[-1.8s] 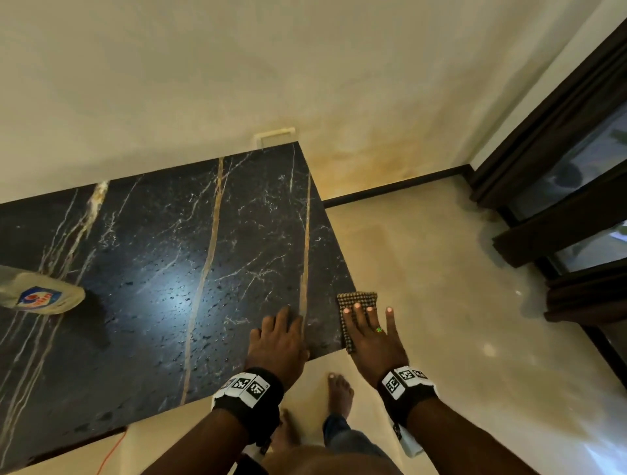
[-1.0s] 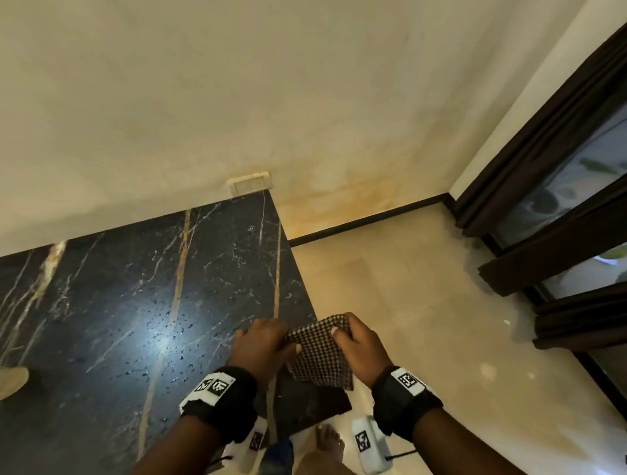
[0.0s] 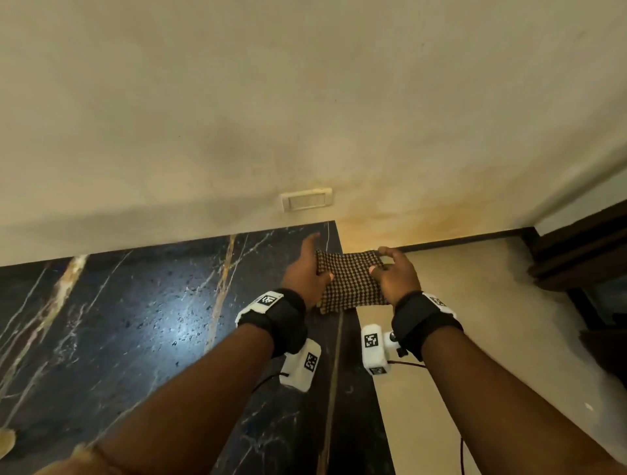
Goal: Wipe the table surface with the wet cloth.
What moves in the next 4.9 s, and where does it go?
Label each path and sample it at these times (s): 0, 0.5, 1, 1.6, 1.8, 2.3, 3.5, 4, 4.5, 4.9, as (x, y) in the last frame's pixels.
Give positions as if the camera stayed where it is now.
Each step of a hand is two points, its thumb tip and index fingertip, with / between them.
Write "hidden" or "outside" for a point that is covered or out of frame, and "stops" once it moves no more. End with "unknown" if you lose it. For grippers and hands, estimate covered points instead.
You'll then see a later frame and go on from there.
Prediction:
checkered cloth: (350, 280) (325, 255) (322, 233) (337, 300) (329, 261) (340, 302) (344, 327) (362, 417) (347, 340) (372, 467)
left hand: (328, 274)/(317, 233) (311, 260)/(299, 238) (323, 314)/(295, 252) (323, 312)/(296, 252) (322, 313)/(296, 252) (322, 318)/(297, 255) (321, 317)/(297, 259) (325, 319)/(297, 260) (323, 318)/(297, 260) (314, 333)/(314, 301)
right hand: (372, 267)/(375, 251) (329, 237)/(337, 247) (320, 214)/(329, 232) (335, 276)/(333, 291) (324, 240)/(328, 256) (338, 282)/(335, 297) (341, 304)/(338, 317) (364, 389)/(355, 396) (343, 319)/(343, 334) (375, 437)/(365, 441)

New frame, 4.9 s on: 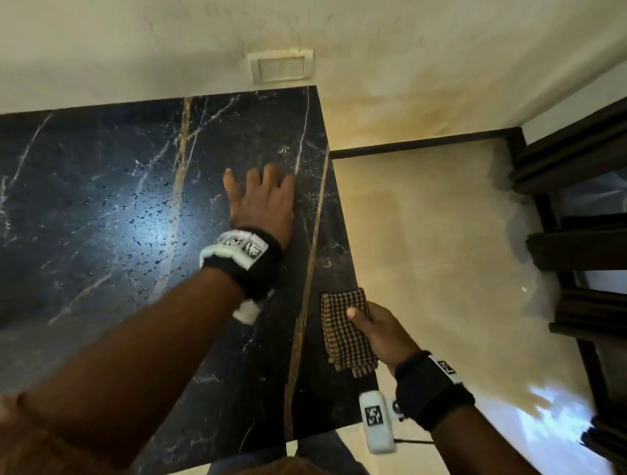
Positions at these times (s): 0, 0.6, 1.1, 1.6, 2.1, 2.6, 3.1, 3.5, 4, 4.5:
checkered cloth: (347, 330) (340, 287) (336, 282) (356, 381) (346, 328) (351, 351) (364, 417) (351, 433) (319, 451) (345, 425)
left hand: (293, 212)/(292, 178) (309, 301)/(298, 249) (304, 309)/(300, 256) (306, 309)/(299, 259) (304, 306)/(298, 257) (305, 306)/(298, 257) (304, 306)/(297, 258) (307, 317)/(307, 272) (318, 456)/(317, 406) (345, 455)/(341, 418)
right hand: (351, 307)/(342, 311) (340, 265)/(336, 281) (337, 261)/(334, 276) (358, 359)/(351, 363) (347, 308)/(343, 317) (352, 329)/(346, 335) (370, 404)/(364, 399) (374, 425)/(357, 413) (340, 443)/(320, 422) (336, 429)/(321, 412)

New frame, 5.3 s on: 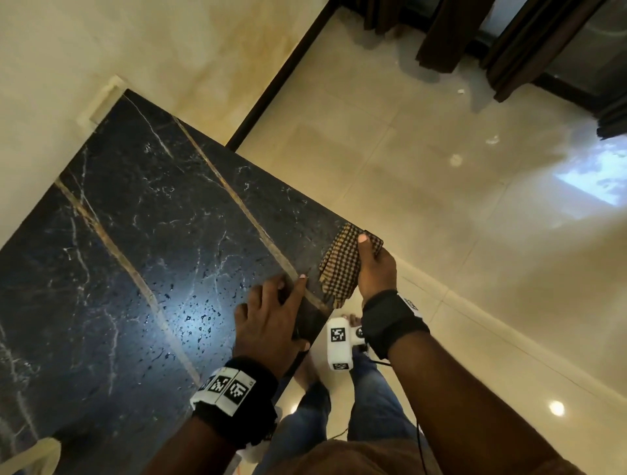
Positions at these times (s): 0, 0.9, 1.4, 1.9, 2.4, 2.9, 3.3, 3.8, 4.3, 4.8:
checkered cloth: (346, 261) (333, 281) (293, 337) (270, 378) (310, 313) (256, 398) (284, 356) (256, 398) (212, 470) (251, 403)
left hand: (311, 342)/(300, 275) (270, 370)/(259, 300) (254, 398)/(239, 332) (247, 417)/(230, 352) (237, 440)/(215, 376) (229, 447)/(188, 387) (224, 473)/(182, 419) outside/(166, 449) outside outside
right hand: (363, 234)/(358, 243) (348, 252)/(337, 266) (310, 301)/(305, 315) (288, 343)/(282, 355) (324, 289)/(321, 294) (271, 368)/(273, 378) (293, 334)/(295, 335) (269, 371)/(268, 378) (229, 448)/(238, 435) (258, 394)/(269, 389)

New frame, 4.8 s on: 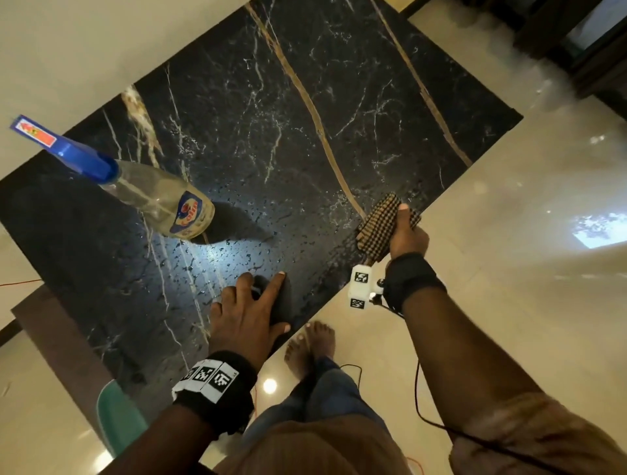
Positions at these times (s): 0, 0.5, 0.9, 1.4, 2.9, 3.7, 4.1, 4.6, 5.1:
checkered cloth: (382, 226) (310, 296) (346, 264) (289, 315) (202, 404) (166, 435) (224, 377) (156, 441) outside
left hand: (288, 325)/(277, 272) (284, 329)/(266, 275) (280, 332)/(259, 279) (234, 375)/(224, 316) (177, 427)/(171, 366) (134, 443)/(141, 386) (111, 449)/(128, 388) (149, 446)/(134, 400) outside/(129, 471)
right hand: (403, 207)/(395, 223) (332, 268)/(322, 283) (366, 243)/(357, 255) (311, 288)/(305, 302) (219, 377)/(218, 389) (180, 402)/(187, 414) (237, 353)/(236, 361) (155, 422)/(166, 420) outside/(163, 462)

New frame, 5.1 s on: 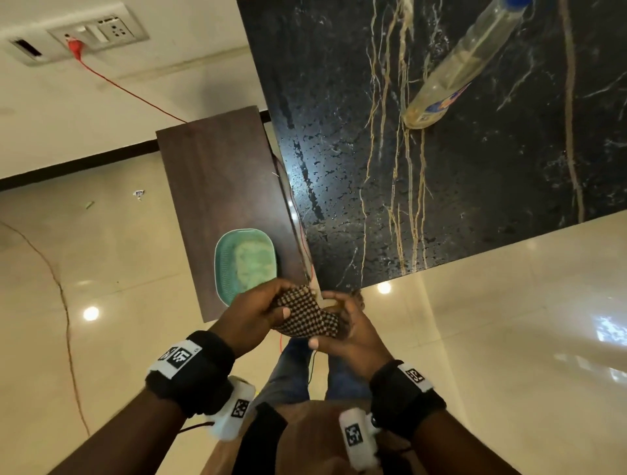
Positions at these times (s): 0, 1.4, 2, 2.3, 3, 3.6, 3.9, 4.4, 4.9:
checkered cloth: (305, 313) (333, 268) (299, 159) (322, 240) (289, 119) (313, 201) (290, 125) (289, 119) (288, 118)
left hand: (286, 311)/(298, 294) (333, 259)/(310, 250) (302, 149)/(287, 151) (326, 226)/(314, 235) (293, 108)/(284, 112) (314, 188)/(306, 194) (292, 112)/(291, 118) (292, 107)/(287, 113) (290, 105)/(287, 111)
right hand: (312, 343)/(321, 303) (354, 224)/(348, 169) (355, 223)/(348, 166) (354, 223)/(348, 164) (353, 221)/(347, 162) (339, 178)/(326, 105) (338, 177)/(326, 104) (336, 175)/(324, 101) (335, 170)/(323, 97)

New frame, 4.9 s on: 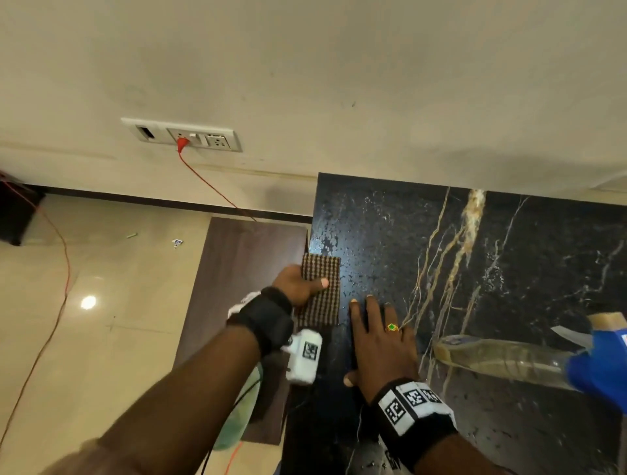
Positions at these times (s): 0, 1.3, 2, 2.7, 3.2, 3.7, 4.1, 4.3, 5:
checkered cloth: (320, 290) (334, 185) (314, 334) (295, 376) (332, 391) (424, 426) (482, 445) (482, 431) (376, 236)
clear spray bottle with blue nozzle: (541, 364) (541, 364) (541, 364) (541, 369) (619, 396) outside outside outside hidden
left hand: (326, 282)/(323, 281) (341, 179)/(325, 182) (318, 329)/(315, 327) (285, 372)/(279, 362) (325, 389)/(319, 374) (418, 424)/(416, 412) (469, 451)/(478, 415) (471, 445)/(474, 395) (361, 206)/(351, 210)
right hand: (344, 374)/(359, 296) (352, 426)/(357, 343) (349, 377)/(361, 320) (509, 389)/(533, 346) (581, 405)/(594, 367) outside (622, 468)/(568, 472) (471, 379)/(490, 417) (410, 206)/(396, 200)

